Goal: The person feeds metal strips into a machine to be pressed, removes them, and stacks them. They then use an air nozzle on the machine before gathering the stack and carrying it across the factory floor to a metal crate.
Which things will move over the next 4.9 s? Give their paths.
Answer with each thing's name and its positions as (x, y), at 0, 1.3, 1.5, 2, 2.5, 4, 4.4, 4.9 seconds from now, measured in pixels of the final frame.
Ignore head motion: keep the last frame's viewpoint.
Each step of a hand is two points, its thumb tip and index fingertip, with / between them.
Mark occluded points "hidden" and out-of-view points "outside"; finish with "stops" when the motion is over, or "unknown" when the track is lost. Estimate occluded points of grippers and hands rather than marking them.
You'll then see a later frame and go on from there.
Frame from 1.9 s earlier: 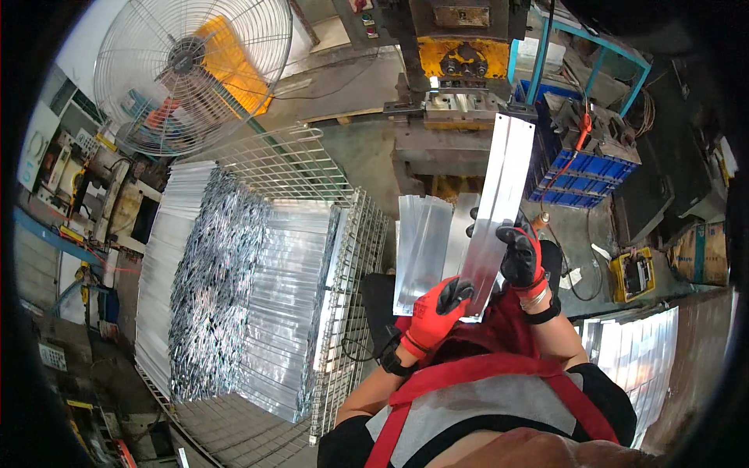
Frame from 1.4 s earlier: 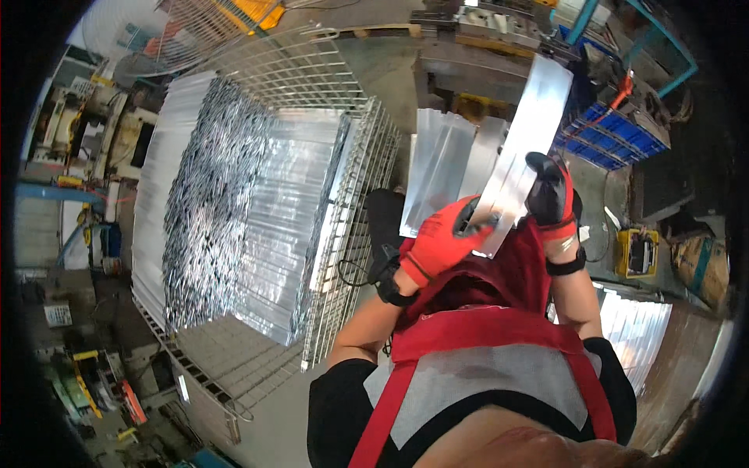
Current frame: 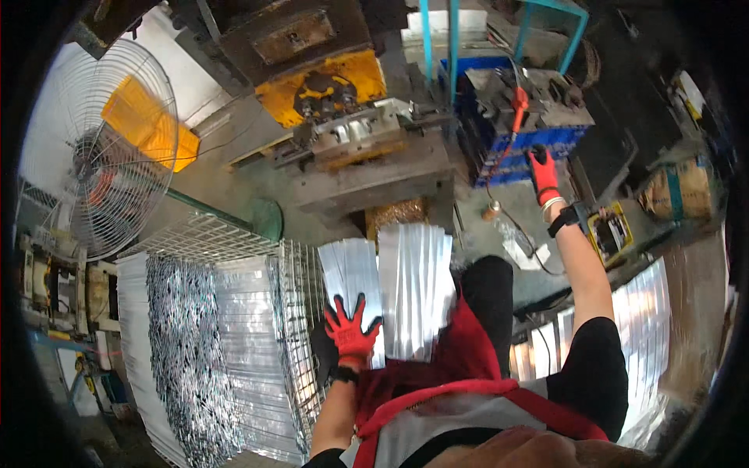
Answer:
orange air nozzle gun: (521, 101) (517, 133) (440, 199) (426, 185) (379, 152) (401, 161) (529, 119) (518, 104)
right hand: (530, 152)/(537, 145) (536, 166)/(522, 150) (451, 221)/(447, 194) (425, 211)/(434, 189) (380, 173)/(394, 155) (414, 183)/(419, 158) (505, 131)/(512, 118) (520, 119)/(532, 121)

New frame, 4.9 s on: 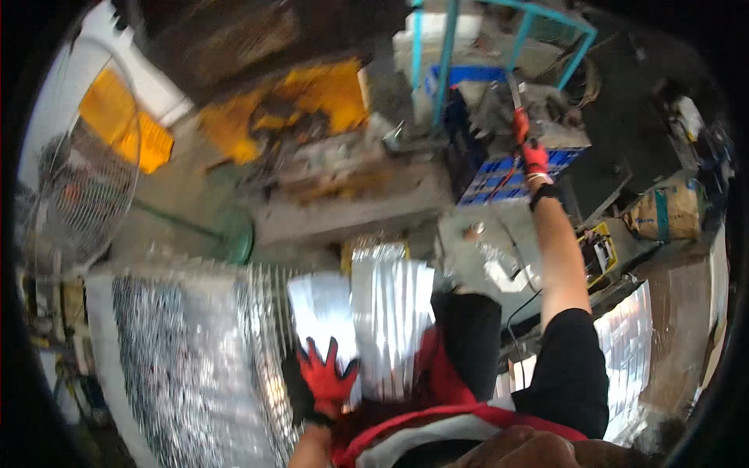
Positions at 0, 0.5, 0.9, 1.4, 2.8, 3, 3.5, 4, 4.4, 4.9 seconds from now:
flat metal strip: hidden hidden hidden hidden (370, 267) (354, 243) (349, 236) (349, 238) (352, 268) (381, 267)
left hand: (357, 369)/(334, 342) (397, 371)/(360, 347) (400, 361)/(375, 345) (369, 370)/(359, 354) (370, 338)/(381, 330) (352, 307)/(378, 306) (351, 287)/(379, 295) (352, 285)/(373, 291) (354, 335)/(354, 328) (325, 327)/(306, 304)
right hand: (520, 137)/(532, 139) (505, 287)/(502, 276) (458, 342)/(453, 331) (390, 358)/(374, 342) (377, 263)/(375, 249) (365, 227)/(365, 223) (359, 219)/(360, 225) (359, 217)/(360, 220) (371, 253)/(375, 223) (376, 263)/(378, 255)

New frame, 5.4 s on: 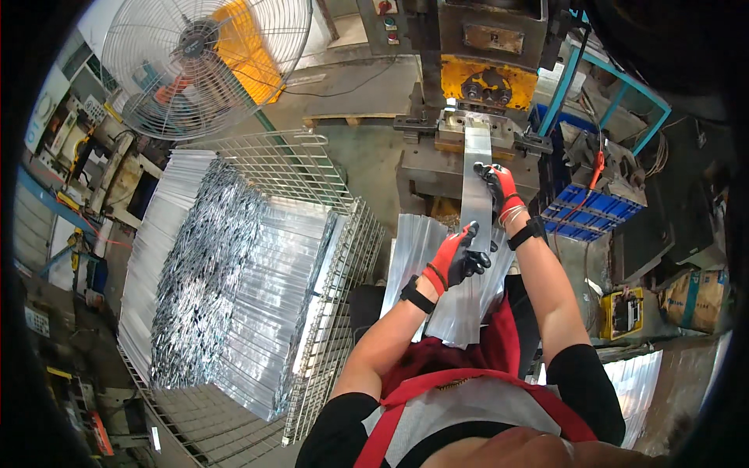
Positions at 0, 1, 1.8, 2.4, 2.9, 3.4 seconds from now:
flat metal strip: (477, 187) (479, 195) (429, 260) hidden hidden hidden
flat metal strip: hidden hidden hidden (470, 275) (470, 229) (477, 192)
left hand: (468, 224)/(484, 230) (472, 240)/(486, 248) (430, 307)/(412, 300) (440, 316)/(426, 291) (467, 286)/(471, 272) (469, 253)/(473, 237)
right hand: (481, 166)/(478, 170) (493, 174)/(483, 171) (473, 280)/(488, 260) (470, 298)/(479, 274) (510, 242)/(513, 230) (481, 186)/(480, 185)

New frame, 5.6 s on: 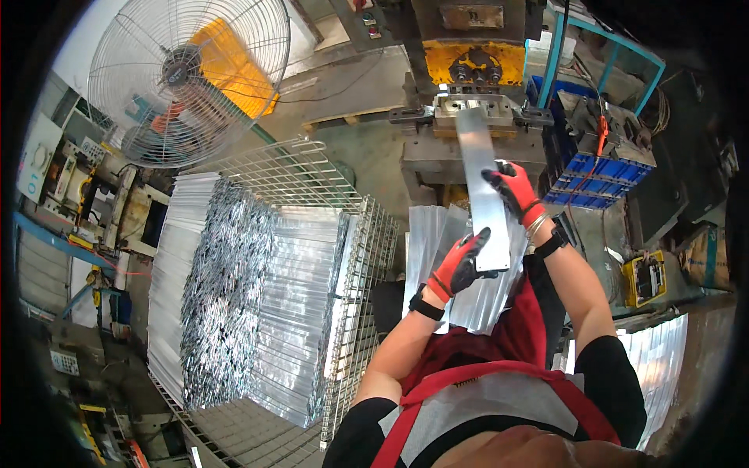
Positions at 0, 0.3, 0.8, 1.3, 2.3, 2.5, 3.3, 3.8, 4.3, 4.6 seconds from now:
flat metal strip: (483, 187) (442, 201) (447, 206) (438, 209) (478, 171) (479, 171) (486, 192) (489, 266) hidden hidden
stack of metal strips: (428, 255) (428, 255) (428, 255) (428, 255) (428, 255) (428, 255) (428, 255) (428, 255) (428, 255) (419, 269)
left hand: (488, 248)/(488, 230) (456, 253)/(462, 247) (453, 259)/(458, 252) (447, 263)/(453, 256) (475, 204)/(485, 207) (476, 204)/(485, 206) (487, 235)/(493, 243) (471, 312)/(487, 311) (446, 309)/(420, 289) (426, 300)/(396, 286)
right hand: (493, 171)/(492, 172) (476, 143)/(481, 119) (486, 147)/(480, 124) (476, 157)/(470, 137) (482, 152)/(478, 157) (482, 152)/(480, 158) (502, 174)/(492, 169) (500, 255)/(483, 250) (470, 274)/(469, 255) (439, 291)/(436, 267)

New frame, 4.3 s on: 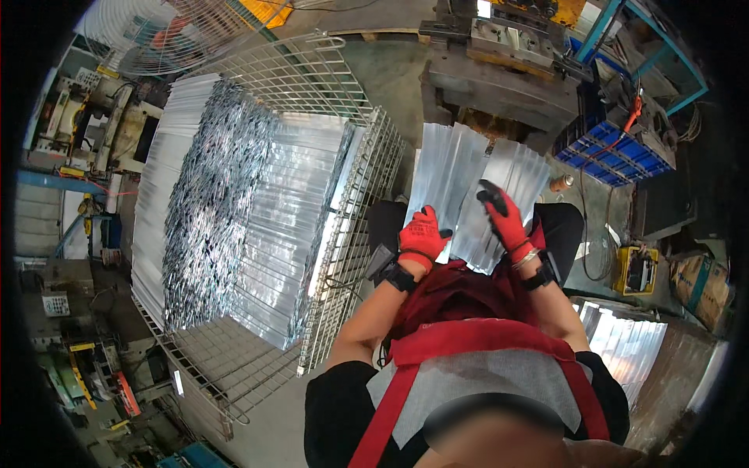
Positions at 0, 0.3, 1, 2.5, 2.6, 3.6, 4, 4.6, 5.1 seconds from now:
stack of metal strips: (446, 185) (432, 188) (412, 207) (418, 218) (418, 218) (420, 227) (432, 232) (437, 239) (423, 246)
left hand: (450, 239)/(426, 212) (432, 224)/(402, 204) (418, 245)/(420, 222) (425, 251)/(434, 244) (424, 251)/(433, 243) (430, 256)/(444, 250) (413, 245)/(436, 241) (416, 255)/(434, 250) (434, 273)/(435, 258)
right hand: (484, 206)/(485, 186) (447, 217)/(447, 191) (445, 221)/(448, 188) (461, 228)/(451, 228) (463, 228)/(452, 228) (458, 247)/(450, 236) (466, 256)/(452, 248) (471, 264)/(455, 254) (465, 271)/(464, 248)

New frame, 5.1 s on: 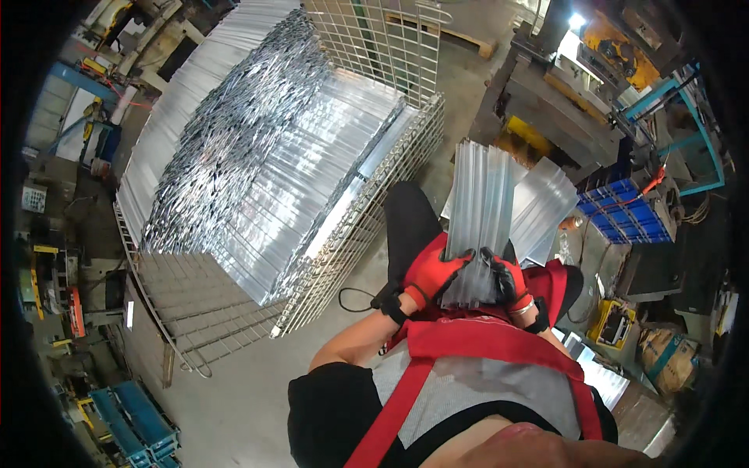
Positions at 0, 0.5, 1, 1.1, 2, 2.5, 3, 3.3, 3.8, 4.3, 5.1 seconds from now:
stack of metal strips: (479, 222) (481, 210) (471, 274) (468, 283) (254, 375) (221, 292) (253, 264) (243, 260) (253, 262) (266, 264) (265, 265)
left hand: (467, 256)/(466, 243) (486, 268)/(473, 253) (499, 369)/(470, 333) (490, 379)/(465, 342) (273, 428)/(279, 400) (227, 352)/(224, 324) (266, 298)/(271, 288) (246, 292)/(256, 282) (258, 304)/(263, 289) (276, 303)/(284, 301) (265, 316)/(273, 308)
right hand: (491, 264)/(493, 243) (502, 265)/(501, 246) (501, 315)/(495, 288) (498, 327)/(494, 302) (274, 385)/(273, 370) (253, 292)/(252, 281) (268, 267)/(266, 258) (254, 264)/(254, 254) (271, 272)/(271, 257) (279, 273)/(286, 253) (280, 269)/(278, 247)

